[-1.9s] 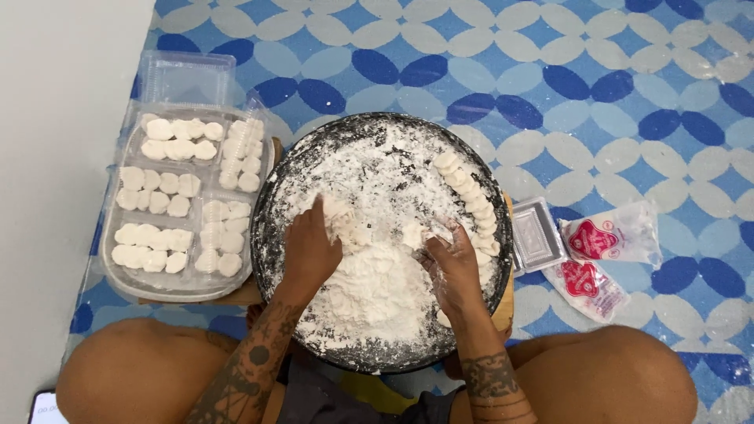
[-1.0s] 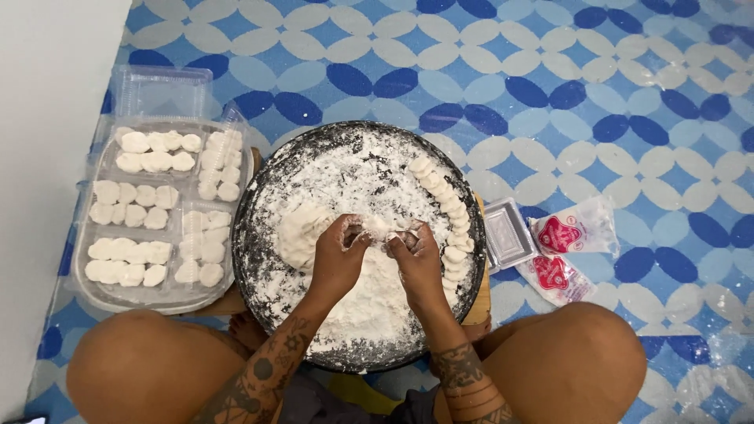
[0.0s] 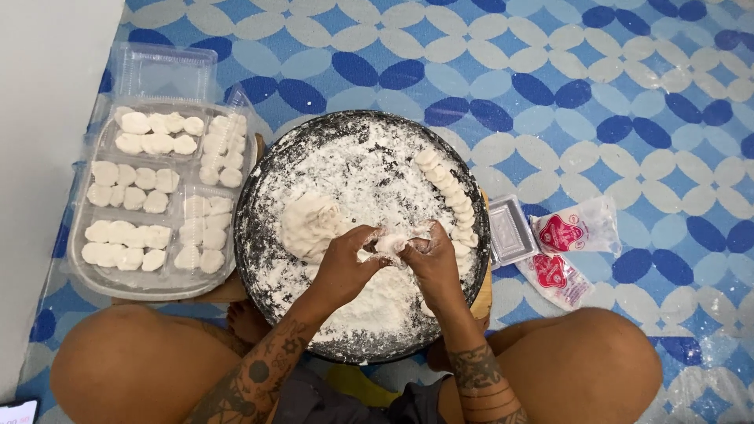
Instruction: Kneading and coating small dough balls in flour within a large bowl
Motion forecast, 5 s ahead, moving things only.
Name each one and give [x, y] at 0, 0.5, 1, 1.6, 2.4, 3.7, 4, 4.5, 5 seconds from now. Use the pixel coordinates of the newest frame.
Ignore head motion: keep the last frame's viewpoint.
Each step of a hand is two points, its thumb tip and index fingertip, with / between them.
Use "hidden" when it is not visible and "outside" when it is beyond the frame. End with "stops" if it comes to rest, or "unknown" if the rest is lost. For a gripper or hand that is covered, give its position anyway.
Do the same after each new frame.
small white dough ball: [391, 244] [386, 229] [393, 228] [380, 232] [387, 240] [398, 236] [391, 234] [387, 230] [389, 228]
left hand: [390, 260]/[388, 240] [383, 236]/[382, 227] [383, 237]/[370, 225] [365, 236]/[367, 225] [382, 246]/[384, 234] [391, 246]/[389, 228] [388, 245]/[388, 234] [375, 234]/[384, 232] [376, 236]/[380, 230]
right hand: [386, 231]/[402, 218] [403, 242]/[402, 228] [398, 238]/[402, 224] [405, 235]/[394, 230] [409, 240]/[394, 253] [417, 235]/[417, 228] [402, 235]/[398, 222] [392, 247]/[400, 224] [416, 244]/[420, 227]

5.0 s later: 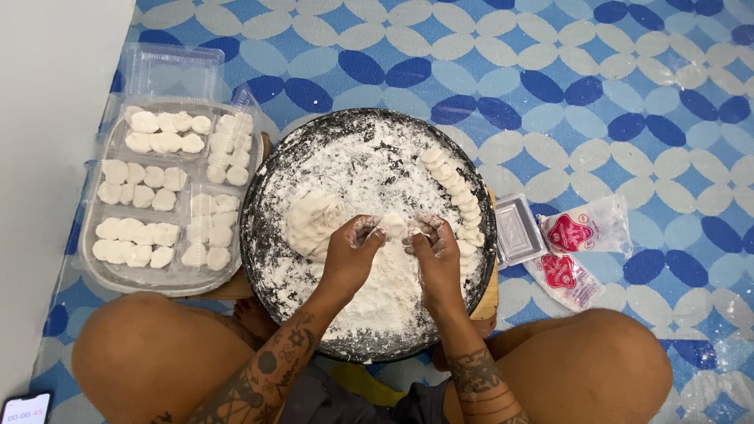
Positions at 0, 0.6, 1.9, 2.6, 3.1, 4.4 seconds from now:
left hand: [379, 234]/[384, 228] [390, 245]/[396, 236] [386, 237]/[382, 221] [384, 245]/[387, 231] [384, 241]/[390, 230] [385, 238]/[386, 226]
right hand: [421, 242]/[425, 226] [409, 241]/[421, 225] [412, 237]/[414, 223] [405, 240]/[400, 232] [415, 236]/[399, 240] [404, 234]/[402, 226]

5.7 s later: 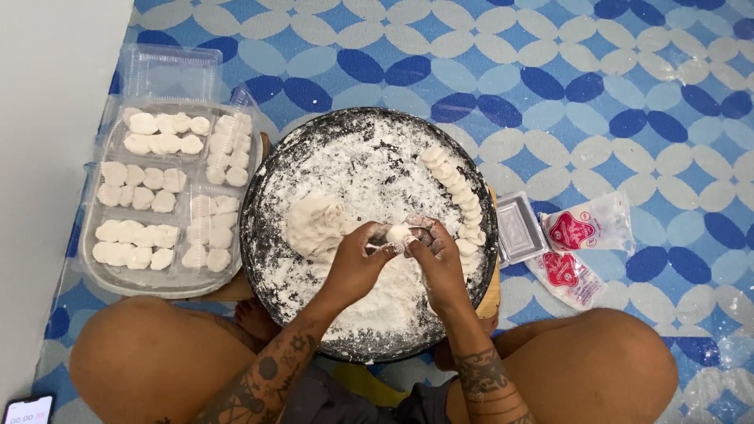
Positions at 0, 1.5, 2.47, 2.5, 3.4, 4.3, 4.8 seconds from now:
small white dough ball: [398, 236] [395, 232] [430, 150] stops
small white dough ball: hidden hidden hidden hidden [345, 231] [347, 236] [402, 234]
left hand: [398, 248]/[396, 235] [386, 234]/[390, 233] [332, 235]/[326, 214] [328, 235]/[324, 214] [322, 245]/[329, 217] [328, 245]/[329, 216] [332, 247]/[331, 217]
right hand: [411, 242]/[411, 226] [404, 244]/[408, 224] [428, 158]/[437, 143] [425, 160]/[437, 144] [343, 240]/[345, 227] [351, 244]/[349, 230] [393, 251]/[391, 229]

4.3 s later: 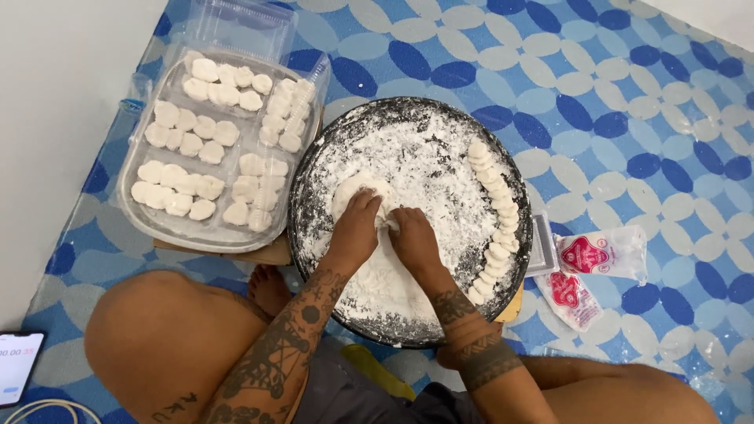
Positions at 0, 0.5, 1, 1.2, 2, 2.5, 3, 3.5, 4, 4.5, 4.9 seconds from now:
small white dough ball: [388, 221] [458, 227] [388, 219] [400, 221] [458, 249] [444, 244] [530, 222] [429, 237] [453, 242] [448, 242] [429, 235]
left hand: [373, 226]/[378, 198] [375, 229]/[379, 199] [382, 232]/[378, 197] [381, 228]/[378, 196] [443, 273]/[455, 237] [428, 248]/[432, 242] [423, 232]/[423, 218] [411, 242]/[416, 231] [418, 241]/[415, 229] [447, 261]/[439, 228] [434, 242]/[429, 229]
right hand: [391, 229]/[391, 216] [449, 242]/[446, 221] [390, 229]/[390, 213] [397, 232]/[400, 220] [469, 251]/[466, 240] [451, 263]/[446, 234] [524, 224]/[524, 214] [453, 268]/[454, 226] [457, 246]/[457, 237] [464, 245]/[463, 232] [444, 246]/[439, 231]

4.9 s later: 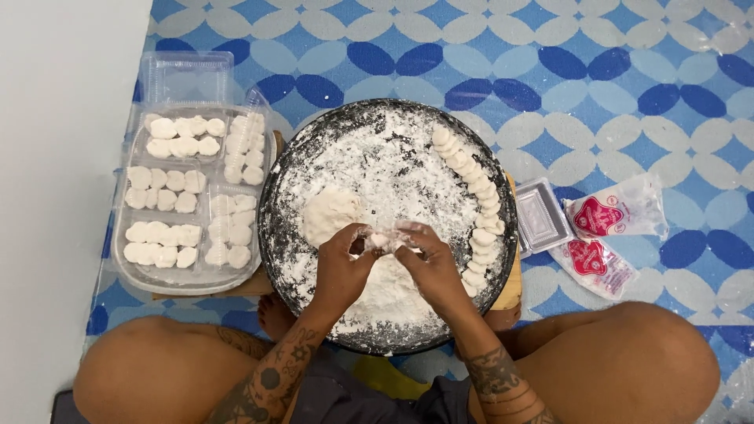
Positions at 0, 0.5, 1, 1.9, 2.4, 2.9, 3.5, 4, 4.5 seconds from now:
small white dough ball: [381, 240] [398, 244] [397, 240] [393, 242] [398, 242] [397, 240] [399, 245] [396, 235] [400, 237]
left hand: [385, 247]/[380, 235] [387, 254]/[393, 242] [381, 248]/[383, 238] [383, 243]/[387, 235] [389, 245]/[395, 240] [394, 249]/[390, 235] [382, 246]/[392, 246] [398, 251]/[390, 224] [389, 247]/[375, 215]
right hand: [398, 248]/[392, 234] [408, 244]/[404, 235] [415, 241]/[416, 234] [396, 250]/[397, 232] [416, 235]/[407, 236] [404, 245]/[397, 247] [404, 250]/[399, 243] [407, 240]/[412, 218] [409, 248]/[407, 230]

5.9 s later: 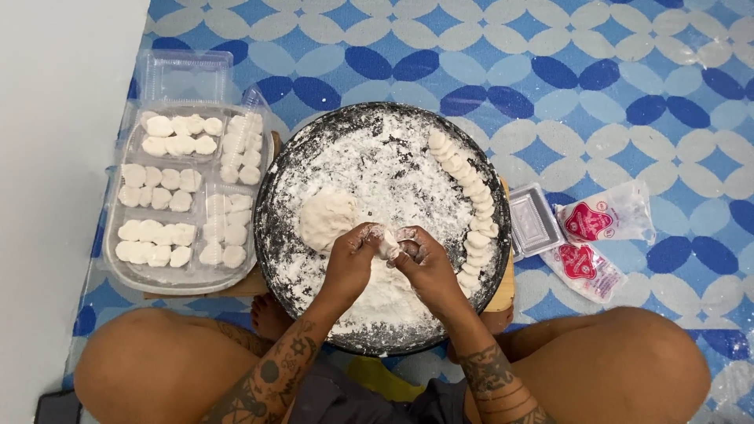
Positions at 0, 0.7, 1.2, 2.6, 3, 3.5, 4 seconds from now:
small white dough ball: [389, 244] [435, 228] [425, 228] [402, 239] stops
left hand: [374, 236]/[386, 239] [371, 229]/[367, 222] [381, 244]/[378, 227] [394, 248]/[385, 238] [392, 242]/[394, 236] [385, 236]/[390, 233] [389, 239]/[399, 236]
right hand: [390, 248]/[392, 239] [430, 240]/[429, 230] [419, 235]/[425, 227] [410, 237]/[399, 231] [411, 239]/[402, 225] [405, 242]/[410, 216] [403, 238]/[404, 225]

